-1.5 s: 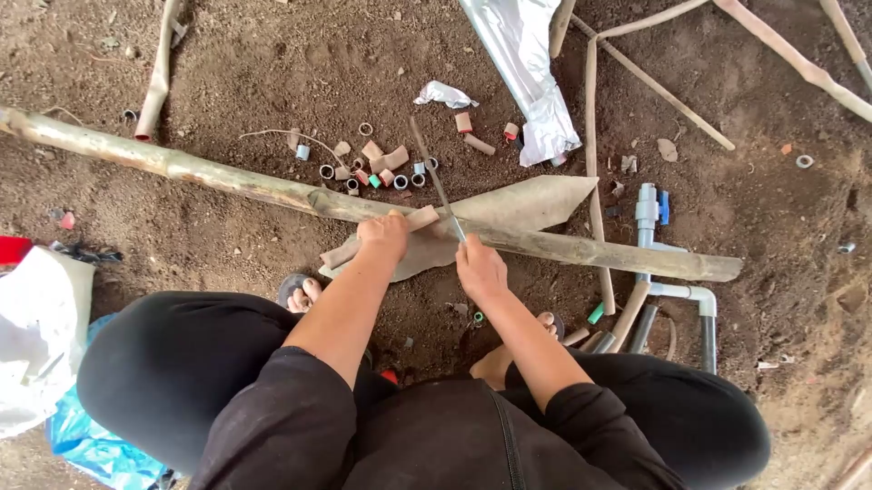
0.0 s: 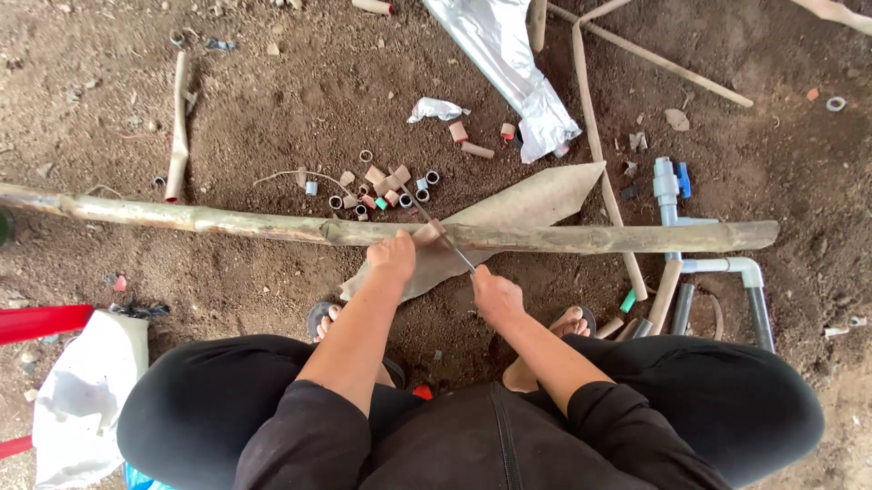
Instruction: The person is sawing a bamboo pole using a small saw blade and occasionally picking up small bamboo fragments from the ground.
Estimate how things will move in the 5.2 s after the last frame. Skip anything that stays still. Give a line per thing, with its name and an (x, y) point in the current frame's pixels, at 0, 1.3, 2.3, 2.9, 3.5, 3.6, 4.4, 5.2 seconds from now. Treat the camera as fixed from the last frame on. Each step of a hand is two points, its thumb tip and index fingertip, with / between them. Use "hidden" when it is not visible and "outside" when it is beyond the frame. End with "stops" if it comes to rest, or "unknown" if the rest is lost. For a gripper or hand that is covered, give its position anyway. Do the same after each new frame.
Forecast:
small metal saw blade: (439, 229) (426, 279) (426, 279) (426, 279) (426, 279) (426, 279) (431, 253) (420, 242)
short tan tube: (391, 259) (369, 281) (369, 281) (369, 281) (369, 281) (369, 281) (385, 259) (384, 259)
left hand: (404, 248)/(400, 251) (479, 165)/(463, 134) (503, 165)/(483, 131) (496, 164)/(480, 125) (375, 219)/(371, 224) (370, 235)/(367, 241) (411, 258)/(401, 249) (413, 257)/(401, 249)
right hand: (476, 278)/(483, 286) (457, 255)/(463, 219) (465, 268)/(457, 253) (448, 286)/(425, 262) (476, 297)/(493, 292) (476, 316)/(489, 307) (472, 307)/(491, 303) (480, 287)/(481, 278)

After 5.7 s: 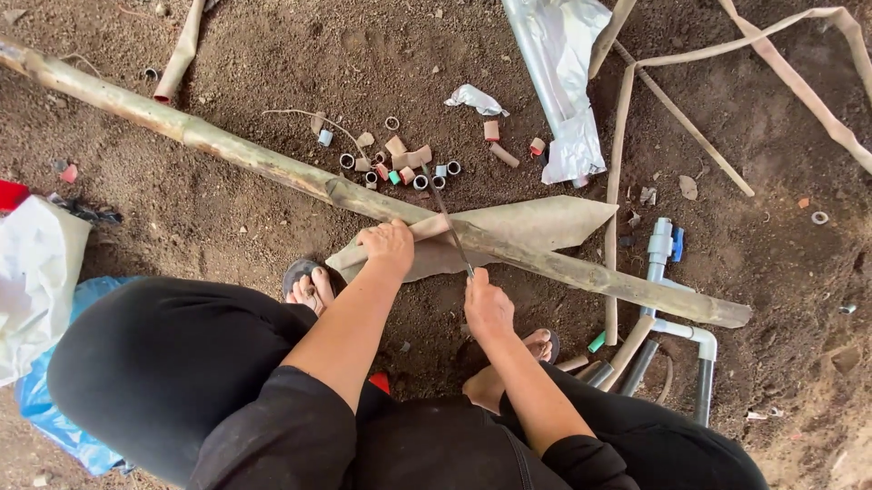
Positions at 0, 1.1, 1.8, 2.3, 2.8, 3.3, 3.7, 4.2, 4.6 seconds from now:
small metal saw blade: (448, 220) (452, 235) (448, 231) (449, 231) (450, 237) (449, 227) (446, 217) (454, 217) (478, 244)
right hand: (473, 279)/(475, 288) (474, 294)/(474, 301) (469, 289)/(476, 299) (475, 291)/(478, 302) (476, 293)/(479, 301) (474, 301)/(474, 305) (467, 276)/(465, 279) (465, 270)/(462, 272) (491, 317)/(487, 320)

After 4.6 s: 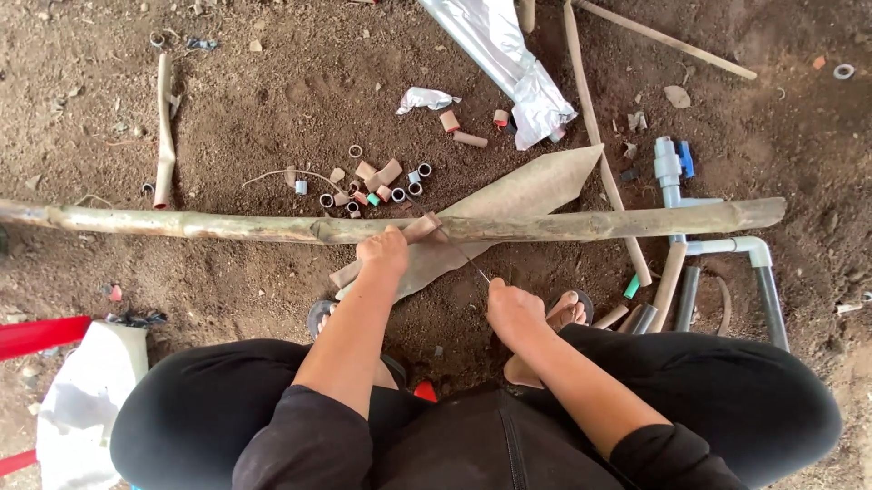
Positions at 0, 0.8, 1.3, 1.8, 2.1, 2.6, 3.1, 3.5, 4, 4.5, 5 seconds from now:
small metal saw blade: (447, 238) (461, 227) (444, 224) (441, 231) (424, 207) (430, 210) (439, 219) (429, 225) (431, 230) (428, 223) (402, 201)
right hand: (502, 299)/(501, 302) (498, 279)/(504, 288) (485, 268)/(490, 283) (479, 278)/(483, 288) (459, 245)/(461, 257) (463, 252)/(463, 262) (473, 268)/(482, 279) (472, 272)/(480, 283) (472, 281)/(483, 290) (468, 273)/(478, 281) (444, 245)/(448, 250)

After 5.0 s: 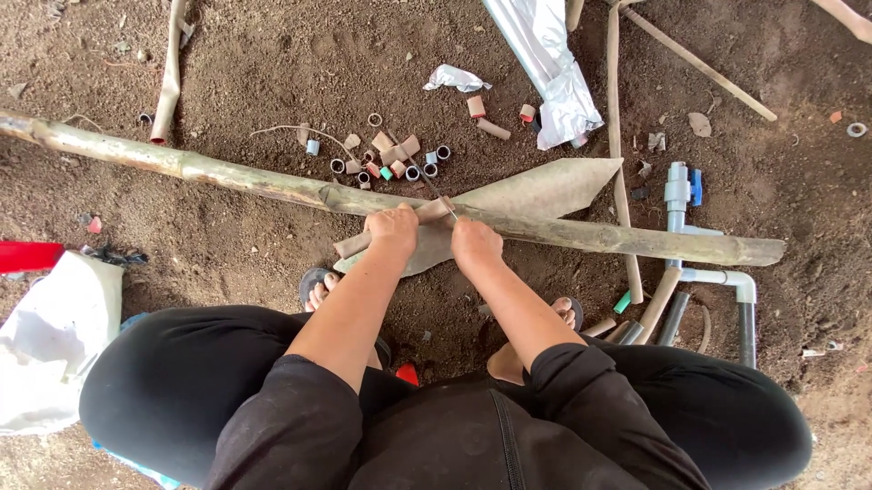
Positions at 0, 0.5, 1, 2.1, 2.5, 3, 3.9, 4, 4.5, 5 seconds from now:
small metal saw blade: (424, 177) (483, 243) (455, 220) (437, 201) (455, 209) (458, 208) (446, 225) (443, 218) (443, 224) (448, 232)
short tan tube: (392, 227) (394, 228) (392, 225) (387, 229) (398, 232) (399, 234) (380, 237) (383, 238) (384, 234) (363, 260)
left hand: (397, 218)/(397, 217) (398, 219)/(394, 216) (398, 216)/(396, 215) (391, 223)/(389, 222) (414, 238)/(404, 234) (426, 243)/(399, 238) (399, 232)/(385, 229) (396, 232)/(388, 231) (423, 232)/(394, 232) (423, 133)/(418, 122)
right hand: (460, 229)/(461, 234) (512, 290)/(520, 304) (488, 275)/(495, 290) (469, 247)/(468, 254) (481, 248)/(478, 262) (484, 255)/(488, 270) (475, 270)/(480, 282) (472, 263)/(473, 278) (476, 279)/(485, 287) (479, 283)/(488, 291)

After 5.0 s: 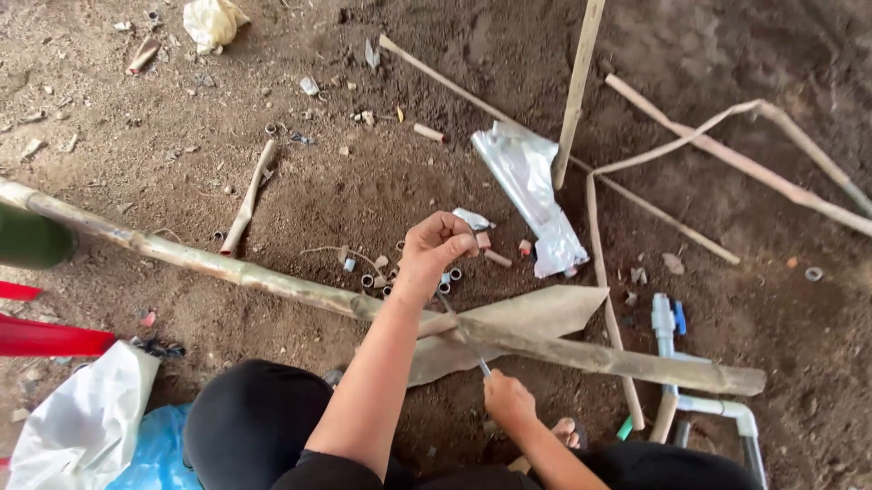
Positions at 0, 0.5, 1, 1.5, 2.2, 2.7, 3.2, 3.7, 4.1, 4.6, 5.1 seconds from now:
left hand: (469, 242)/(465, 234) (452, 231)/(449, 233) (459, 243)/(453, 247) (457, 226)/(463, 229) (444, 222)/(469, 226) (456, 224)/(484, 222) (490, 245)/(504, 247) (493, 255)/(481, 250) (496, 260)/(485, 262) (509, 262)/(489, 270) (508, 262)/(489, 270)

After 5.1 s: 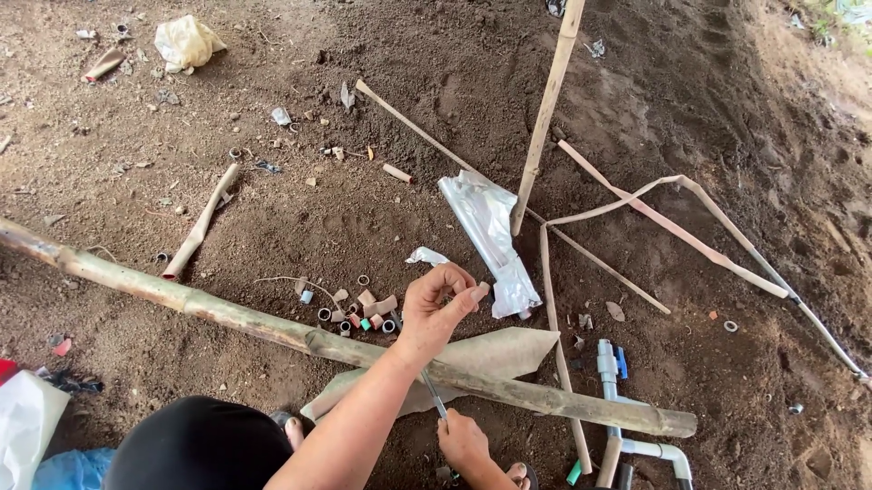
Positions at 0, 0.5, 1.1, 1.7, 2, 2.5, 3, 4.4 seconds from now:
small metal saw blade: (429, 382) (427, 382) (419, 367) (415, 369) (411, 364) (419, 366) (418, 368) (412, 408)
short tan tube: (397, 361) (397, 361) (372, 383) (364, 381) (364, 385) (370, 380) (366, 386) (338, 412)
left hand: (480, 294)/(463, 301) (408, 316)/(400, 319) (379, 394)/(370, 388) (385, 391)/(373, 385) (386, 391)/(375, 386) (387, 384)/(379, 380) (388, 388)/(371, 381) (433, 330)/(422, 336)
right hand: (442, 424)/(448, 428) (451, 437)/(458, 447) (445, 417)/(452, 435) (444, 426)/(451, 441) (441, 421)/(447, 436) (442, 420)/(448, 434) (441, 414)/(446, 429) (425, 441)/(433, 449)

